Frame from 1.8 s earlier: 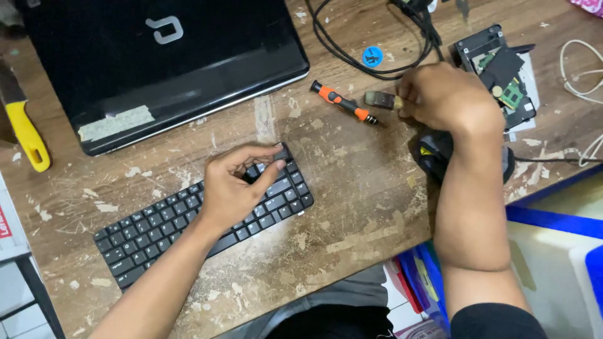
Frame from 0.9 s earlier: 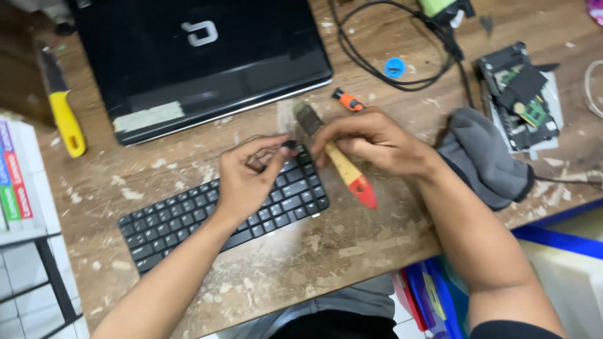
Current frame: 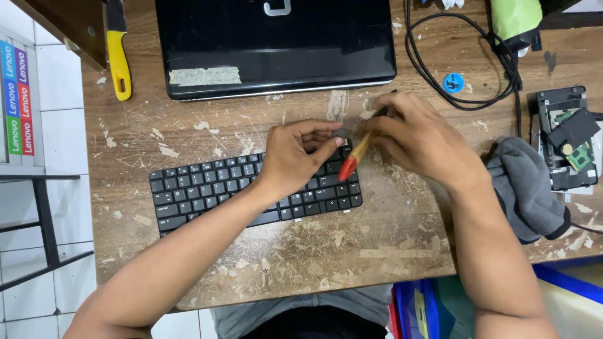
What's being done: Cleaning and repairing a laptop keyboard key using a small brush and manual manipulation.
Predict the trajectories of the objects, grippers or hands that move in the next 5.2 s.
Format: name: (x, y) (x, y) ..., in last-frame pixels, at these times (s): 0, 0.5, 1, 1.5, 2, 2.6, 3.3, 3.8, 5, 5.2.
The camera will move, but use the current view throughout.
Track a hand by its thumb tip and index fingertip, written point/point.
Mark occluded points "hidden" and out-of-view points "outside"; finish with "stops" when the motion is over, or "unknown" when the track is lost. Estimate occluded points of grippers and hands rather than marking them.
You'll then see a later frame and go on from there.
small wooden brush with red-tipped handle: (360, 149) (390, 138) (391, 141) (412, 126) (382, 136) (412, 116) (400, 136) (398, 143) (411, 137) (398, 140)
left hand: (338, 144)/(340, 127) (340, 147)/(341, 131) (343, 148)/(342, 133) (343, 146)/(339, 134) (327, 136)/(328, 131) (332, 132)/(325, 124) (339, 140)/(341, 117) (340, 145)/(342, 130) (341, 145)/(341, 135) (342, 144)/(342, 135)
right hand: (375, 137)/(369, 131) (358, 143)/(366, 133) (360, 134)/(368, 132) (376, 124)/(385, 121) (351, 143)/(355, 139) (378, 119)/(380, 115) (363, 136)/(365, 131) (362, 144)/(362, 140) (373, 131)/(375, 128) (371, 130)/(373, 130)

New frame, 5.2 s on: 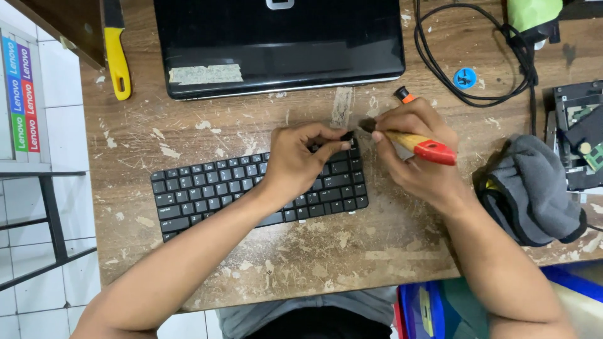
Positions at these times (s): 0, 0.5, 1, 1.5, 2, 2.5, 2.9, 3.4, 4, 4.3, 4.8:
small wooden brush with red-tipped handle: (406, 140) (401, 137) (424, 126) (414, 156) (401, 158) (396, 156) (396, 156) (401, 144) (396, 144) (389, 148) (397, 147)
small black keycap: (348, 136) (346, 134) (344, 133) (337, 128) (338, 128) stops
left hand: (347, 143)/(348, 134) (346, 145)/(346, 136) (344, 139)/(347, 124) (331, 133)/(338, 111) (332, 131)/(343, 118) (332, 131)/(328, 102) (334, 132)/(327, 99) (330, 130)/(324, 100) (331, 129)/(326, 106) stops
right hand: (378, 129)/(380, 130) (369, 132)/(375, 132) (386, 120)/(388, 120) (369, 146)/(373, 140) (363, 144)/(362, 141) (360, 141)/(360, 140) (360, 142)/(362, 139) (372, 126)/(373, 128) (369, 129)/(370, 128) (357, 136)/(361, 135) (365, 131)/(368, 133)

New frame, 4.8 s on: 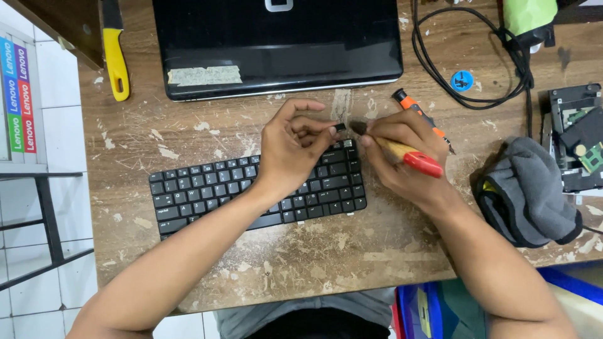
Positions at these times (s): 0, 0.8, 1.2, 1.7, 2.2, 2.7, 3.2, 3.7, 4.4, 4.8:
small wooden brush with red-tipped handle: (396, 149) (398, 142) (400, 144) (417, 143) (400, 153) (420, 115) (395, 104) (403, 98) stops
small black keycap: (340, 127) (340, 126) (340, 126) (341, 130) (344, 131) (342, 127) (345, 131) (349, 140) (358, 141) (352, 144)
left hand: (330, 130)/(323, 108) (329, 129)/(326, 109) (332, 133)/(335, 115) (341, 139)/(342, 119) (338, 137)/(343, 123) (335, 132)/(339, 122) (337, 136)/(341, 128) (346, 145)/(348, 151) (352, 172)/(324, 135) (351, 177)/(324, 145)
right hand: (363, 133)/(367, 134) (368, 125)/(371, 125) (364, 134)/(369, 132) (378, 130)/(383, 128) (359, 140)/(361, 137) (384, 115)/(388, 113) (389, 145)/(400, 101) (356, 142)/(352, 131) (366, 141)/(361, 134) (360, 147)/(356, 140)

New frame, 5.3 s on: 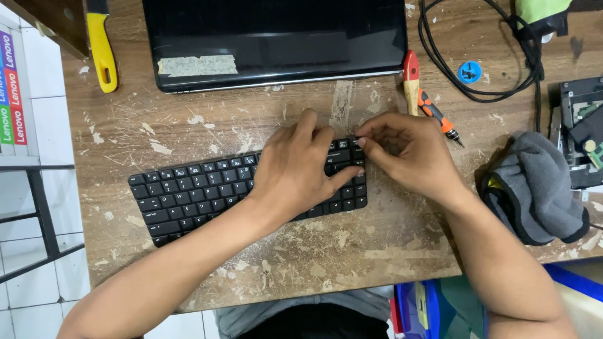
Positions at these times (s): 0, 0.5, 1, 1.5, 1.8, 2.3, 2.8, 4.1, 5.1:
black laptop keyboard: (250, 191) (251, 194) (244, 194) (254, 193) (258, 194) stops
left hand: (354, 173)/(327, 140) (345, 148)/(348, 144) (346, 165)/(348, 165) (342, 152)/(346, 143) (341, 155)/(342, 147) (342, 157)/(344, 150) (341, 155)/(342, 146) (343, 153)/(343, 153) (346, 153)/(344, 152)
right hand: (363, 143)/(358, 136) (359, 148)/(353, 140) (361, 151)/(357, 151) (365, 143)/(355, 144) (361, 145)/(354, 140) (359, 148)/(353, 145) (359, 152)/(354, 138) (357, 163)/(358, 158) (356, 167)/(360, 164)

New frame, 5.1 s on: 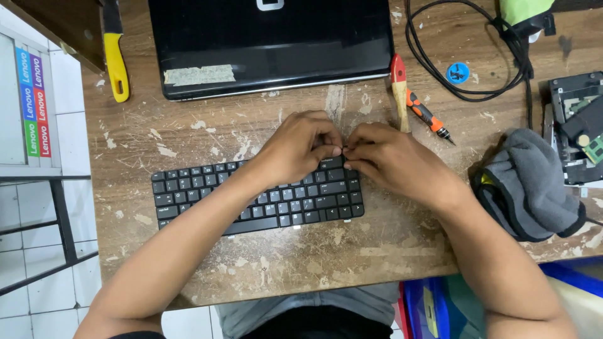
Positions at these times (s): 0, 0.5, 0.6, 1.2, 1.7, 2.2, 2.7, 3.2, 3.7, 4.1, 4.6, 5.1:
right hand: (347, 165)/(351, 163) (347, 166)/(351, 163) (347, 164)/(351, 162) (349, 160)/(349, 157) (355, 161)/(353, 158) (356, 158)/(352, 154) (349, 160)/(347, 158) (356, 147)/(352, 143) (345, 154)/(342, 149) (343, 153)/(340, 148) (342, 155)/(338, 153) (341, 158)/(339, 157)

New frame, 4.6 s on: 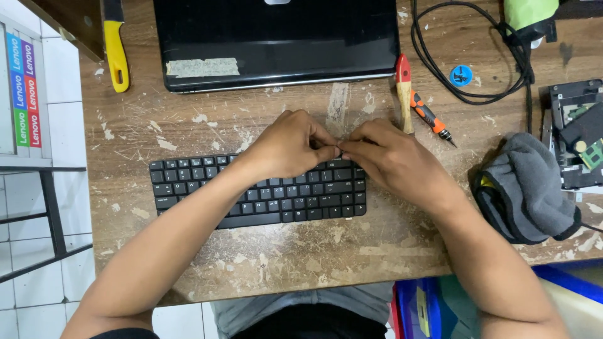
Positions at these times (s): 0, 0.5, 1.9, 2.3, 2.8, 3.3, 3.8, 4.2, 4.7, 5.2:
small wooden brush with red-tipped handle: (404, 94) (404, 94) (404, 94) (404, 94) (407, 95) (450, 87) (379, 146) (370, 152) (362, 169) (386, 151)
small black keycap: (340, 149) (339, 152) (359, 142) (357, 143) (360, 140) (360, 140) hidden hidden hidden hidden
left hand: (337, 151)/(341, 151) (337, 155)/(340, 155) (333, 156)/(337, 158) (334, 150)/(334, 157) (327, 157)/(335, 149) (325, 157)/(315, 141) (325, 156)/(313, 135) stops
right hand: (346, 154)/(342, 152) (345, 156)/(344, 156) (360, 143)/(358, 139) (359, 146)/(355, 140) (394, 136)/(426, 123) (412, 117)/(421, 113) (347, 151)/(348, 139) (342, 163)/(341, 151) (336, 171)/(326, 161) (345, 159)/(346, 151)

